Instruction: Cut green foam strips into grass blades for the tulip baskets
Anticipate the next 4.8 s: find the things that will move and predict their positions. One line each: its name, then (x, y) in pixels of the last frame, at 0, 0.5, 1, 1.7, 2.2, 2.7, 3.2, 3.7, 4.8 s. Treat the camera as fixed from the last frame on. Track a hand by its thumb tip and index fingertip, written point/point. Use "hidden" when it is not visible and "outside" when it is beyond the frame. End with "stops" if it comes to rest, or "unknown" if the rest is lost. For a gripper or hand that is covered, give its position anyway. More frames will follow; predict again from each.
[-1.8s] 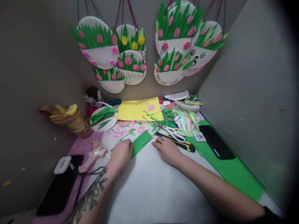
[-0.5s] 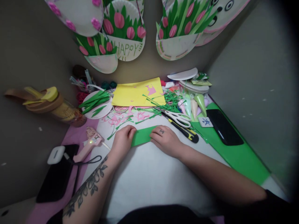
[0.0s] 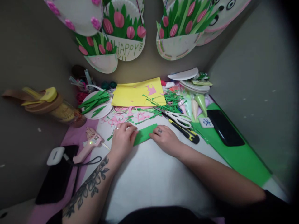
left hand: (137, 132)/(138, 130) (138, 138)/(139, 138) (135, 138)/(136, 140) (138, 136)/(137, 139) (137, 135)/(136, 138) (137, 135)/(136, 137) (129, 138)/(128, 139) (126, 137)/(126, 141) (141, 135)/(140, 137)
right hand: (152, 135)/(150, 136) (151, 135)/(151, 137) (157, 133)/(158, 136) (153, 132)/(154, 134) (152, 132)/(153, 132) (152, 132)/(153, 132) (158, 129)/(159, 128) (165, 126)/(159, 126) (150, 133)/(150, 133)

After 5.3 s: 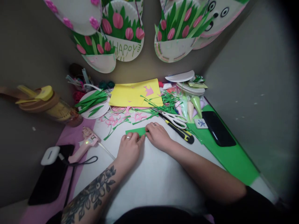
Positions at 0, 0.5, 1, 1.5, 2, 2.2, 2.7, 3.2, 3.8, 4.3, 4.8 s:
left hand: (139, 143)/(144, 136) (138, 145)/(143, 136) (123, 145)/(126, 141) (123, 146)/(126, 143) (122, 145)/(126, 143) (125, 142)/(129, 137) (129, 146)/(134, 138) (123, 147)/(125, 144) (133, 143)/(135, 141) (135, 141)/(135, 141) (136, 138)/(136, 138)
right hand: (147, 133)/(146, 132) (149, 139)/(143, 138) (150, 140)/(144, 138) (145, 144)/(144, 136) (157, 137)/(158, 132) (153, 138)/(152, 131) (145, 147)/(143, 136) (157, 137)/(155, 134) (150, 137)/(150, 137) (150, 137)/(150, 137) (148, 134)/(148, 134)

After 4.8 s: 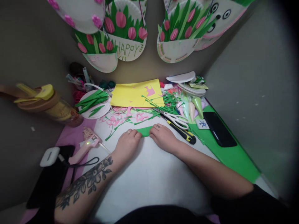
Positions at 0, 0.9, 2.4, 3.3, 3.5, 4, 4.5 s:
left hand: (137, 139)/(138, 139) (130, 135)/(130, 137) (123, 142)/(124, 145) (134, 139)/(136, 141) (136, 141)/(137, 143) (132, 137)/(133, 140) (130, 135)/(130, 138)
right hand: (150, 134)/(150, 135) (155, 129)/(155, 130) (161, 134)/(157, 134) (156, 132)/(155, 136) (155, 134)/(154, 138) (154, 134)/(154, 137) (156, 131)/(156, 134)

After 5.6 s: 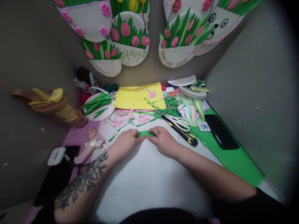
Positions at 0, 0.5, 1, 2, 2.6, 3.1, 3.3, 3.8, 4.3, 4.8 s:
black and yellow utility knife: (181, 133) (181, 133) (181, 133) (181, 133) (178, 127) (178, 128) (178, 129) (176, 131) (176, 130) (175, 129)
left hand: (139, 141)/(144, 138) (130, 141)/(129, 144) (126, 145)/(126, 147) (130, 145)/(132, 143) (131, 137)/(131, 136) (129, 138)/(133, 138) (130, 136)/(132, 135) (126, 136)/(134, 133) (135, 137)/(143, 132) (138, 135)/(149, 130)
right hand: (153, 139)/(145, 137) (164, 137)/(161, 137) (160, 137)/(157, 137) (165, 137)/(158, 134) (173, 129)/(172, 124) (174, 129)/(174, 121) (175, 130)/(173, 122) (176, 131)/(169, 124) (175, 131)/(165, 126) (173, 131)/(163, 127)

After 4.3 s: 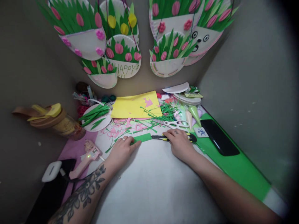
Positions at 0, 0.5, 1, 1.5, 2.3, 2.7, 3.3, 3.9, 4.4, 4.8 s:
black and yellow utility knife: (173, 138) (172, 136) (172, 138) (172, 140) (171, 136) (171, 137) (169, 139) (166, 134) (167, 135) (164, 138)
left hand: (132, 146)/(140, 142) (135, 145)/(146, 139) (135, 144)/(144, 140) (135, 145)/(146, 139) (135, 150)/(144, 144) (135, 150)/(143, 144) (135, 150)/(142, 143) (136, 144)/(141, 142) (135, 148)/(142, 144) (135, 148)/(142, 145)
right hand: (172, 139)/(163, 134) (171, 139)/(161, 135) (171, 141)/(161, 135) (170, 143)/(161, 137) (170, 140)/(160, 134) (170, 140)/(160, 135) (168, 143)/(157, 137) (166, 138)/(156, 133) (166, 138)/(156, 133) (164, 141)/(154, 136)

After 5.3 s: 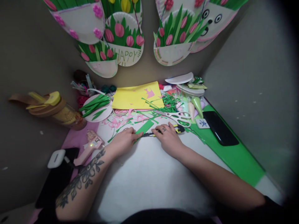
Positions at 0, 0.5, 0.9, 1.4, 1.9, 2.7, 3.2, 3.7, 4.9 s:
thin green foam strip: hidden hidden hidden hidden (163, 134) (160, 126) (139, 135) (133, 129) (92, 71)
black and yellow utility knife: (163, 132) (156, 139) (152, 147) (173, 127) (179, 128) (179, 128) (179, 128) (179, 128) hidden
white-handled scissors: (175, 116) (175, 116) (175, 116) (175, 116) (175, 116) (175, 116) (175, 116) (175, 116) (153, 105)
left hand: (138, 138)/(144, 135) (134, 138)/(142, 136) (133, 137)/(142, 135) (138, 139)/(137, 138) (151, 143)/(149, 149) (142, 135)/(141, 141) (151, 139)/(150, 141) (142, 130)/(139, 135) (111, 70)/(112, 80)
right hand: (162, 135)/(152, 131) (152, 142)/(144, 137) (153, 151)/(142, 146) (172, 128)/(169, 119) (153, 144)/(153, 144) (176, 120)/(178, 123) (153, 143)/(156, 145) (183, 118)/(181, 114) (151, 122)/(149, 117)

